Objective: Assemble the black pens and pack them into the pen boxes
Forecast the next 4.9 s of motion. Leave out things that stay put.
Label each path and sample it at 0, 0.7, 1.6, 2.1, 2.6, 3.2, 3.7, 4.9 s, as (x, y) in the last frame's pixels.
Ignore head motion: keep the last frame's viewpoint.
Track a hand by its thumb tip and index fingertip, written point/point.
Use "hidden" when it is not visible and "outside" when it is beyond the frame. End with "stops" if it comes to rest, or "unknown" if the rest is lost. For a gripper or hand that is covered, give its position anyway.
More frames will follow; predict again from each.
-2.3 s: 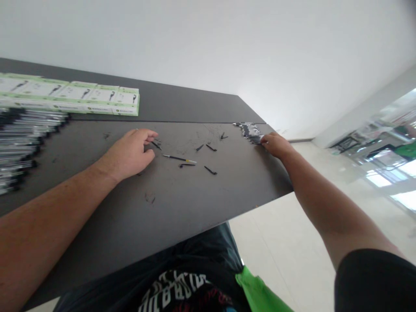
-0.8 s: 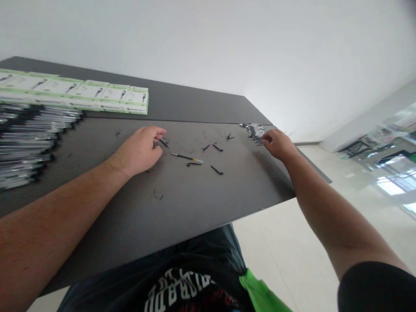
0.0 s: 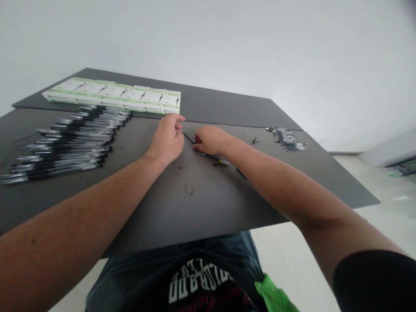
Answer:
black ink refill: (189, 139) (207, 137) (271, 130) (292, 153) (289, 151) (291, 150) hidden hidden
black ink refill with yellow end: (213, 158) (213, 158) (213, 158) (213, 158) (213, 158) (213, 158) (213, 158) (271, 154)
left hand: (178, 133)/(184, 121) (194, 142)/(200, 135) (201, 143)/(201, 139) (201, 147)/(199, 144) (201, 147)/(198, 145) (201, 148)/(199, 145) (197, 143)/(199, 141) (195, 141)/(198, 142)
right hand: (194, 146)/(196, 145) (216, 142)/(216, 145) (268, 126)/(265, 125) (298, 155)/(291, 154) (294, 152)/(290, 151) (295, 153)/(291, 151) (257, 156)/(255, 155) (272, 155)/(270, 155)

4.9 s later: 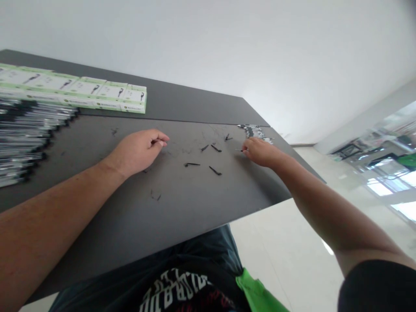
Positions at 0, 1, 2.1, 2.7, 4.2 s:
black ink refill with yellow end: (243, 151) (263, 145) hidden hidden hidden
left hand: (163, 142)/(168, 142) (163, 145)/(163, 143) (166, 148)/(168, 144) (166, 149)/(168, 146) (166, 151)/(167, 147)
right hand: (245, 151)/(243, 152) (265, 146)/(263, 145) (183, 179)/(172, 161) (220, 134)/(218, 135) (240, 131)/(237, 129)

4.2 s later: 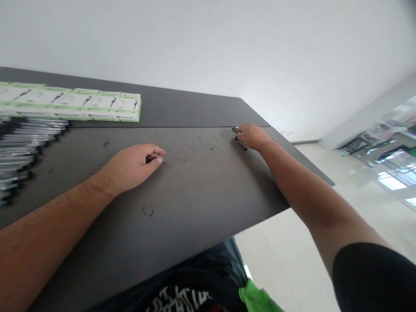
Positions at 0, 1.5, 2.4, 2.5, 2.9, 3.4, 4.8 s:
left hand: (160, 160)/(163, 155) (161, 160)/(162, 156) (162, 160)/(162, 156) (161, 160)/(162, 156) (161, 161)/(162, 156) (161, 161)/(162, 156) (164, 164)/(165, 166)
right hand: (239, 133)/(236, 132) (240, 142)/(237, 142) unknown

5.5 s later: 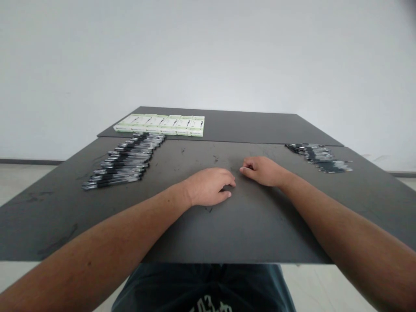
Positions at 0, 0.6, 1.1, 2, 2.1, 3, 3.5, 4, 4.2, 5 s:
white and green pen box: (196, 126) (197, 124) (200, 124) (224, 164) (224, 166) (225, 170) (223, 169) (224, 169) (224, 169) (233, 154)
left hand: (229, 193)/(234, 187) (202, 134)/(199, 126) (208, 137)/(208, 132) (231, 202)/(237, 188) (235, 205)/(242, 183) (202, 186)/(207, 177) (129, 182)/(131, 171) (131, 183)/(134, 170) (157, 192)/(162, 180) (117, 182)/(118, 169)
right hand: (240, 169)/(246, 174) (236, 170)/(244, 175) (235, 172)/(241, 175) (240, 164)/(246, 167) (242, 162)/(247, 166) (243, 165)/(245, 168) (218, 189)/(210, 167) (237, 162)/(228, 148) (221, 184)/(215, 161) (239, 172)/(231, 167)

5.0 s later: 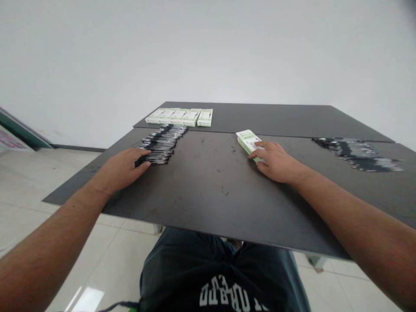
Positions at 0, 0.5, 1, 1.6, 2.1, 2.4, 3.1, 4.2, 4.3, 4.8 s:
white and green pen box: (251, 145) (255, 144) (259, 137) (269, 137) stops
left hand: (149, 163)/(149, 153) (153, 162)/(151, 151) (152, 163)/(149, 149) (154, 166)/(155, 154) (154, 165)/(157, 154) (155, 166)/(156, 154) (155, 166)/(158, 156) (155, 169)/(157, 165) stops
right hand: (257, 162)/(249, 157) (256, 160)/(263, 140) (264, 153)/(270, 135) (267, 149)/(278, 134) stops

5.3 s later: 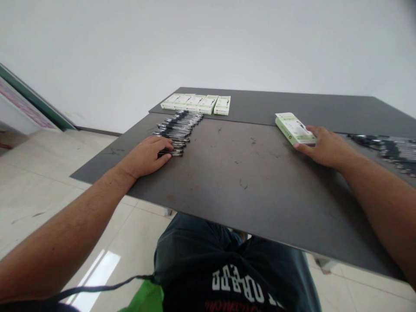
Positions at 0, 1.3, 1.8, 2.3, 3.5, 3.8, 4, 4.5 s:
white and green pen box: (295, 129) (295, 129) (294, 130) (292, 130) (293, 130) (291, 130) (291, 128) (294, 121)
bunch of black pens: (166, 152) (168, 150) (171, 153) (177, 155) (175, 154) (219, 162) (248, 156) (258, 146)
left hand: (170, 156)/(173, 151) (171, 154)/(173, 142) (177, 158)/(181, 148) (192, 162)/(198, 154) (178, 158)/(181, 150) (221, 168)/(225, 159) (249, 162)/(251, 154) (258, 148)/(262, 142)
right hand: (292, 144)/(306, 128) (292, 144)/(306, 128) (292, 145)/(305, 129) (290, 145)/(302, 131) (291, 146)/(299, 131) (288, 146)/(298, 133) (284, 144)/(297, 133) (298, 138)/(306, 124)

